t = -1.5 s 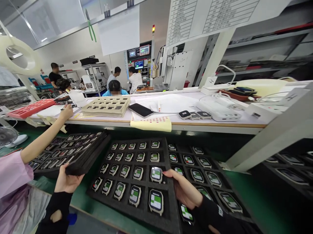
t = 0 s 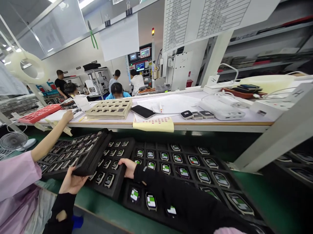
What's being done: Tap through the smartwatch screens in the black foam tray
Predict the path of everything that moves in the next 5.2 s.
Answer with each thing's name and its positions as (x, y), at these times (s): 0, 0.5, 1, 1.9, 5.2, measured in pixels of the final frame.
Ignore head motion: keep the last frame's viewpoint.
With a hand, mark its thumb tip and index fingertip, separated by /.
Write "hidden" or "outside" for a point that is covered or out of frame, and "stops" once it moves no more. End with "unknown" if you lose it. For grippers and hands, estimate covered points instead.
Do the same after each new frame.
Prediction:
black foam watch tray with an empty corner slot: (77, 153) (79, 154) (80, 157) (87, 158) (88, 156)
black foam tray of smartwatches: (109, 166) (111, 164) (113, 163) (119, 162) (108, 167)
left hand: (78, 168)/(83, 162) (83, 173)/(87, 168) (89, 175)/(93, 172) (94, 180)/(96, 175) (76, 171)/(85, 167)

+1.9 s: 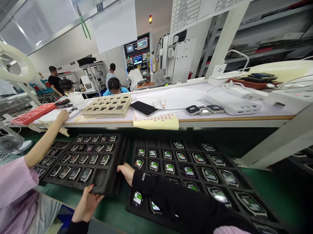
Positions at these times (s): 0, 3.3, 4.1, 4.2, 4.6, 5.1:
black foam watch tray with an empty corner slot: (86, 161) (86, 160) (72, 156) (74, 156) (70, 158) (71, 157)
black foam tray of smartwatches: (120, 166) (107, 175) stops
black foam tray of smartwatches: (186, 172) (188, 171) (184, 169) (185, 167) (173, 163) (140, 158)
left hand: (94, 184)/(96, 178) (74, 176)/(84, 171) (67, 167)/(71, 159) (66, 167)/(70, 159) (60, 169)/(65, 162) (57, 167)/(62, 159)
right hand: (114, 161)/(115, 161) (205, 200)/(207, 198) (178, 194)/(183, 196) (178, 195)/(181, 194) (164, 188)/(165, 185) (128, 187)/(129, 181)

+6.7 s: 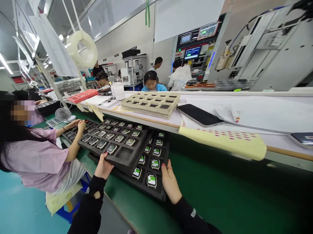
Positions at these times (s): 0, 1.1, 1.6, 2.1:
black foam tray of smartwatches: (147, 162) (145, 167) (141, 165) (138, 162)
right hand: (162, 163)/(167, 159) (154, 180)/(162, 168) (151, 177)/(160, 164) (167, 174)/(166, 163)

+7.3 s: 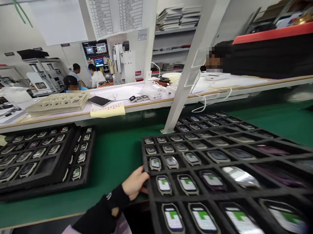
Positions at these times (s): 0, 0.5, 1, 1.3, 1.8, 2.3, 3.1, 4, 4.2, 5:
black foam watch tray with white numbered label: (220, 179) (138, 172) (136, 159) (137, 149) (134, 148) stops
left hand: (153, 176)/(155, 168) (90, 187)/(92, 182) (101, 176)/(94, 171) (100, 161)/(96, 157) (113, 178)/(95, 172) (111, 177)/(95, 168) (105, 179)/(103, 170) stops

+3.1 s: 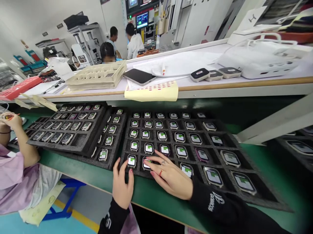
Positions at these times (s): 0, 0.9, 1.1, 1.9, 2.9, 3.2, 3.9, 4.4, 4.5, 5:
left hand: (128, 171)/(128, 160) (128, 169)/(127, 159) (128, 170)/(127, 158) (129, 169)/(127, 158) (128, 169)/(128, 160) (128, 170)/(130, 161) (128, 167)/(122, 156) stops
right hand: (152, 170)/(140, 160) (175, 174)/(161, 164) (175, 174)/(161, 166) (195, 176)/(181, 167) (201, 177)/(188, 170) (201, 177)/(187, 170) (238, 178)/(218, 168) (243, 186)/(222, 173) (253, 186)/(230, 172) (278, 195)/(251, 181)

